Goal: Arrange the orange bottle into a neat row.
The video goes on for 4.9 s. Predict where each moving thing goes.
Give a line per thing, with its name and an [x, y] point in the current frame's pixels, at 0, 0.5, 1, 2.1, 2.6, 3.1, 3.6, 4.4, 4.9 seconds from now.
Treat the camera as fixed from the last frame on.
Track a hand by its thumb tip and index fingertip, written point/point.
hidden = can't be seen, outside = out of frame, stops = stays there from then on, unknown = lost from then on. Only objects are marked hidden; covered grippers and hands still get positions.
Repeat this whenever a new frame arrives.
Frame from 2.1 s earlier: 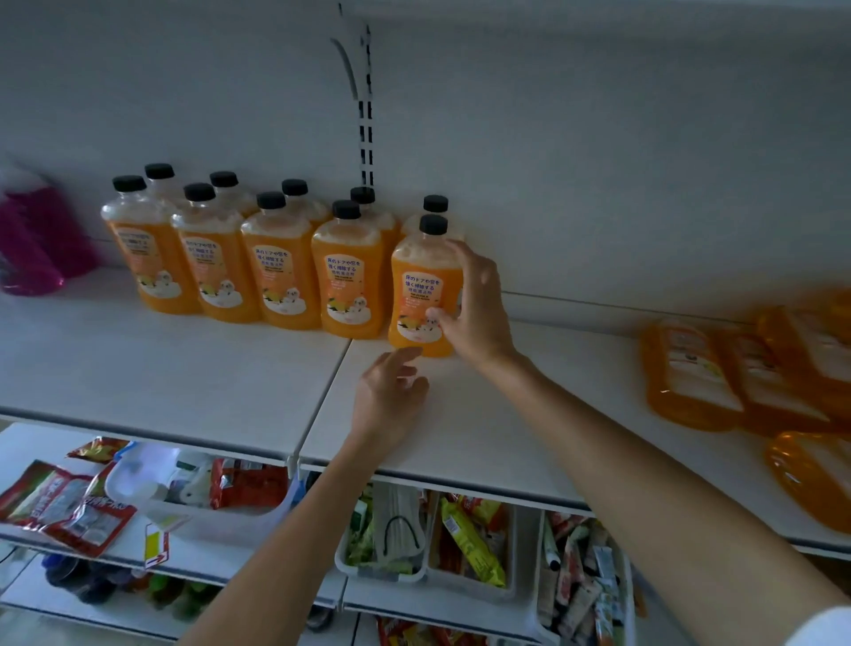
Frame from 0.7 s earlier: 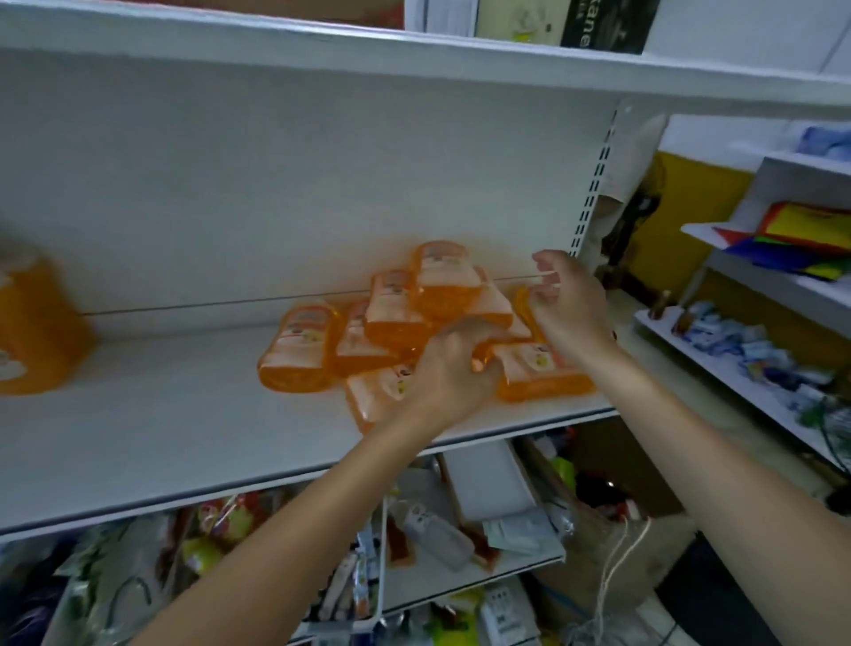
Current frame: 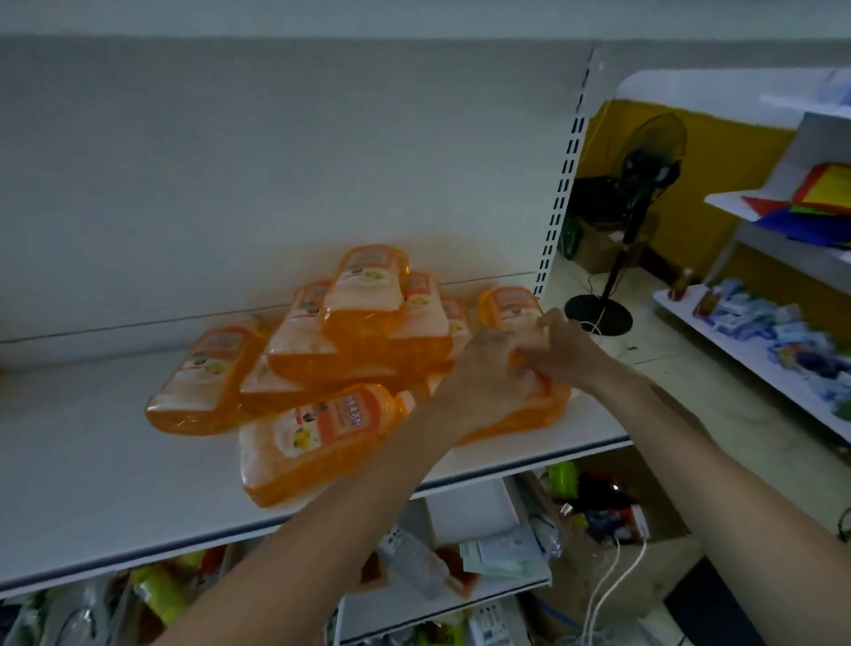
orange bottle with white cap: [511, 314] [512, 327] [513, 306] [524, 269] [523, 266] [513, 251] stops
orange bottle with white cap: [512, 404] [512, 404] [512, 404] [512, 404] [498, 399] [508, 398] [520, 383] [538, 330] [545, 327]
right hand: [511, 347]/[539, 326] [504, 298]/[519, 280] [524, 299]/[536, 237] [525, 284]/[544, 224] [518, 278]/[552, 207] [530, 353]/[522, 354] [501, 326]/[508, 327] [549, 318]/[532, 266] [547, 324]/[552, 261]

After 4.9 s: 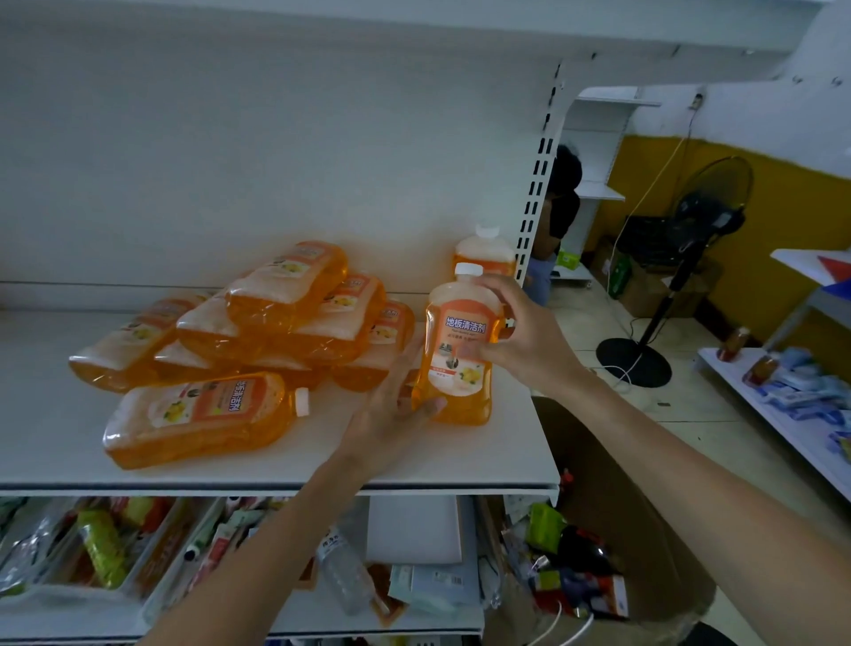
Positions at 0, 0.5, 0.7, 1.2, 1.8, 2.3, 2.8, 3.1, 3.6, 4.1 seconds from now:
orange bottle with white cap: [460, 350] [486, 322] [490, 314] [490, 309] [495, 302] stops
orange bottle with white cap: [287, 285] [287, 285] [287, 285] [287, 285] [287, 285] [287, 285] [287, 285] [287, 285] [205, 286] [285, 237]
left hand: [450, 393]/[423, 332] [446, 424]/[447, 358] [446, 418]/[449, 369] [421, 396]/[431, 369] [321, 403]/[336, 366] [235, 393]/[254, 365] [175, 387]/[198, 367] [137, 349]/[148, 321] [101, 261]/[126, 299] [238, 290]/[230, 236]
right hand: [451, 346]/[469, 280] [485, 335]/[498, 280] [491, 324]/[503, 270] [483, 316]/[504, 259] [333, 302]/[335, 305] [244, 299]/[268, 297] [201, 307]/[239, 304] [214, 256]/[257, 244] [142, 237]/[218, 229] [241, 234]/[280, 156]

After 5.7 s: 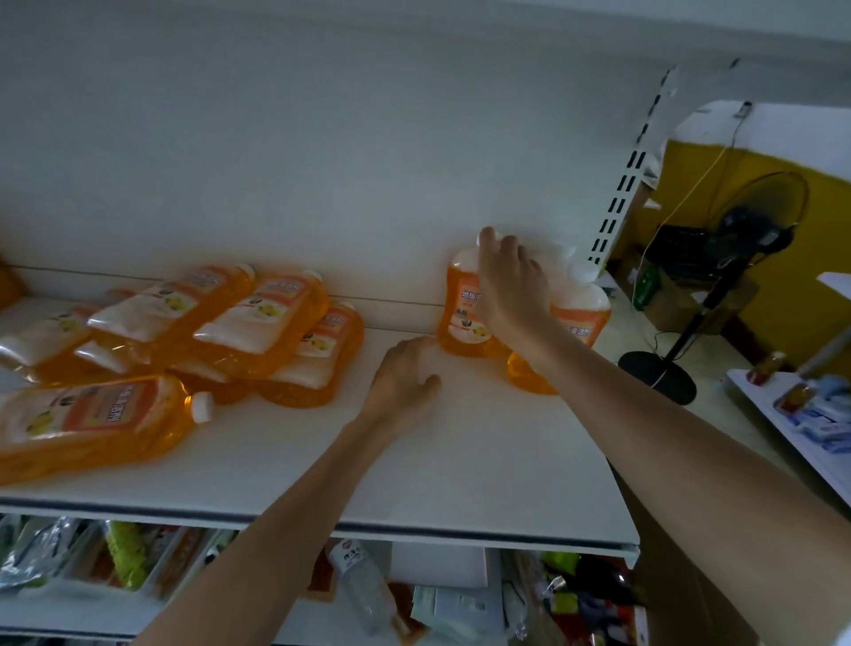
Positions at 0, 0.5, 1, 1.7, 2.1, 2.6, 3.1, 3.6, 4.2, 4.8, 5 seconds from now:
orange bottle with white cap: [472, 304] [471, 271] stops
orange bottle with white cap: [282, 327] [282, 327] [270, 321] [387, 357] [477, 374] [480, 338] [479, 326] [468, 320] stops
orange bottle with white cap: [315, 356] [315, 356] [315, 356] [315, 356] [315, 356] [315, 356] [315, 356] [315, 356] [318, 346] [310, 336] [315, 338]
right hand: [490, 294]/[488, 231] [399, 285]/[411, 213] [245, 287]/[274, 287] [368, 347]/[407, 279] [467, 386]/[500, 317] [475, 353]/[509, 296] [478, 326]/[515, 265] [431, 299]/[464, 234] [313, 316]/[339, 300] [298, 341]/[332, 266] [297, 349]/[341, 271]

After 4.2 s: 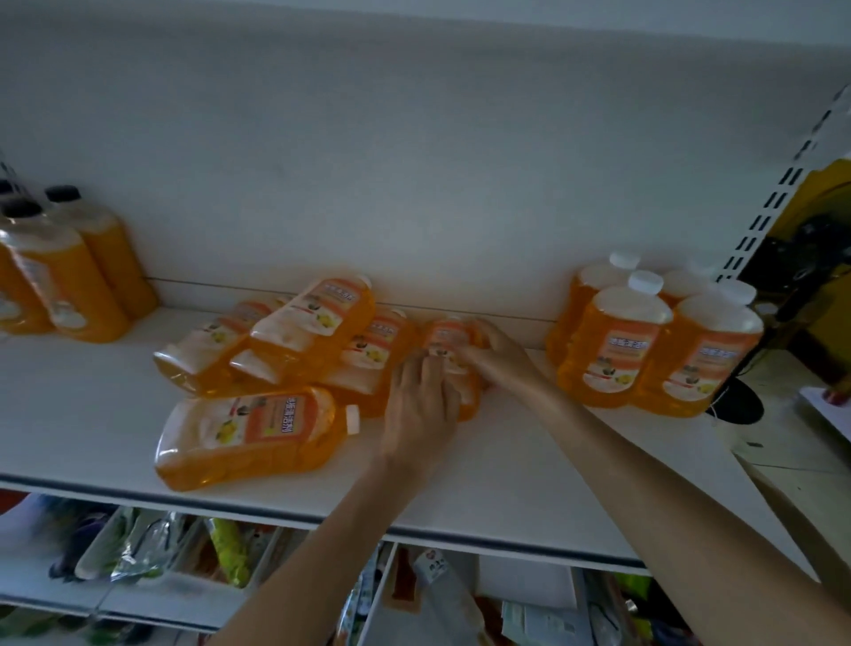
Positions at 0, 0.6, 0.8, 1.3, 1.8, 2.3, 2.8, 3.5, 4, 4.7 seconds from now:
orange bottle with white cap: [452, 362] [454, 353] [460, 356] [463, 360] [484, 353] [521, 326] [526, 315] [521, 292] stops
orange bottle with white cap: [312, 324] [312, 324] [312, 324] [312, 324] [312, 324] [312, 324] [312, 324] [312, 324] [313, 326] [422, 300]
left hand: [445, 381]/[448, 375] [460, 405]/[435, 337] [464, 411]/[430, 331] [463, 417]/[436, 352] [482, 401]/[454, 345] [495, 388]/[489, 332] [500, 394]/[491, 345] [292, 302]/[279, 276] [287, 306]/[292, 296] [395, 316]/[393, 275]
right hand: [444, 332]/[459, 315] [443, 357]/[472, 285] [450, 366]/[483, 289] [467, 355]/[491, 307] [485, 361]/[499, 263] [525, 326]/[528, 250] [539, 307]/[535, 233] [371, 313]/[387, 265] [328, 287]/[345, 310] [427, 264]/[464, 244]

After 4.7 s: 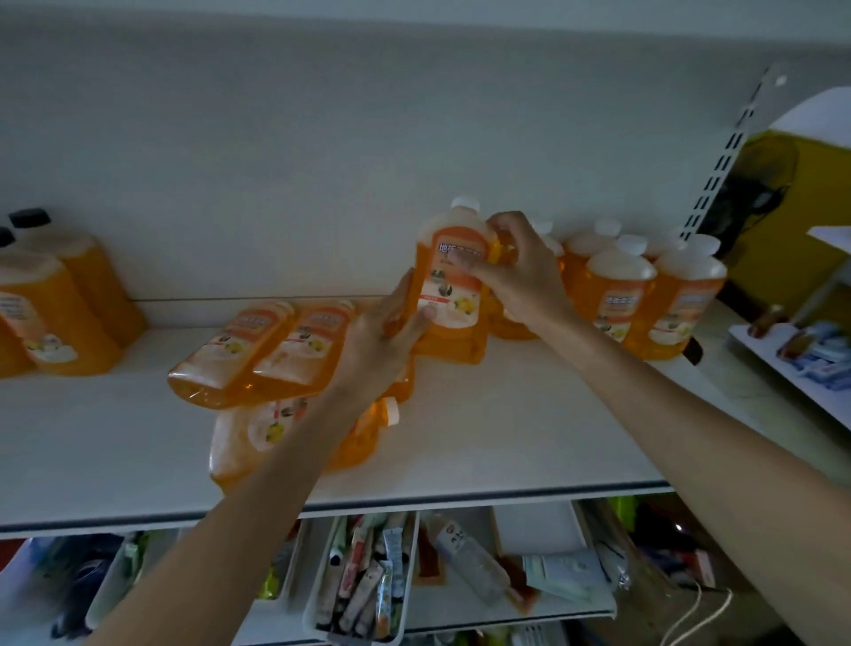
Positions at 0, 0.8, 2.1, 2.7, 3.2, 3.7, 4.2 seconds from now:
orange bottle with white cap: [452, 284] [541, 326] [547, 307] stops
orange bottle with white cap: [395, 376] [395, 376] [395, 376] [395, 376] [384, 347] [407, 319] [429, 315]
left hand: [430, 301]/[417, 264] [537, 366]/[503, 313] [522, 382]/[512, 339] [371, 340]/[359, 310] [379, 352]/[355, 323] [402, 351]/[378, 315] [443, 369]/[392, 308]
right hand: [452, 249]/[480, 227] [537, 334]/[562, 277] [549, 324]/[584, 250] [424, 298]/[438, 252] [375, 323]/[385, 317] [396, 315]/[414, 259] [424, 337]/[445, 260]

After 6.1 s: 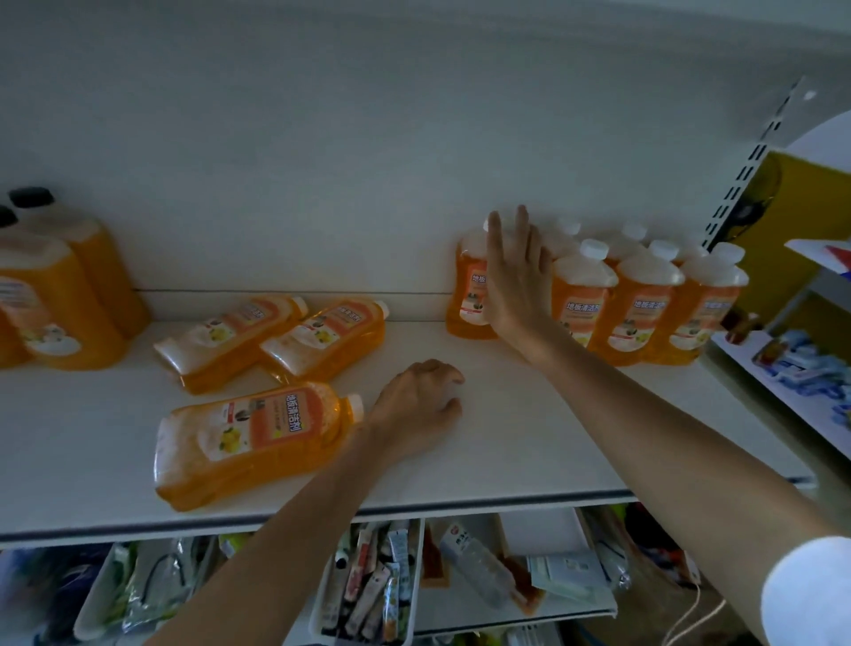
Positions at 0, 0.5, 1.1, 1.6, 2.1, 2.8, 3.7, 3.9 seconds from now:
orange bottle with white cap: [254, 440] [267, 435] [393, 408] [435, 380] [442, 351] [444, 352] [482, 326] [486, 319]
left hand: [458, 390]/[466, 368] [305, 386]/[309, 361] [390, 391]/[382, 377] [432, 374]/[430, 355] [436, 390]/[410, 326] [435, 398]/[417, 344] [434, 415]/[428, 380] [434, 417]/[429, 382]
right hand: [494, 290]/[496, 214] [320, 415]/[312, 381] [443, 359]/[436, 345] [459, 332]/[457, 317] [447, 327]/[457, 259] [445, 360]/[457, 280] [480, 340]/[496, 277] [485, 337]/[508, 274]

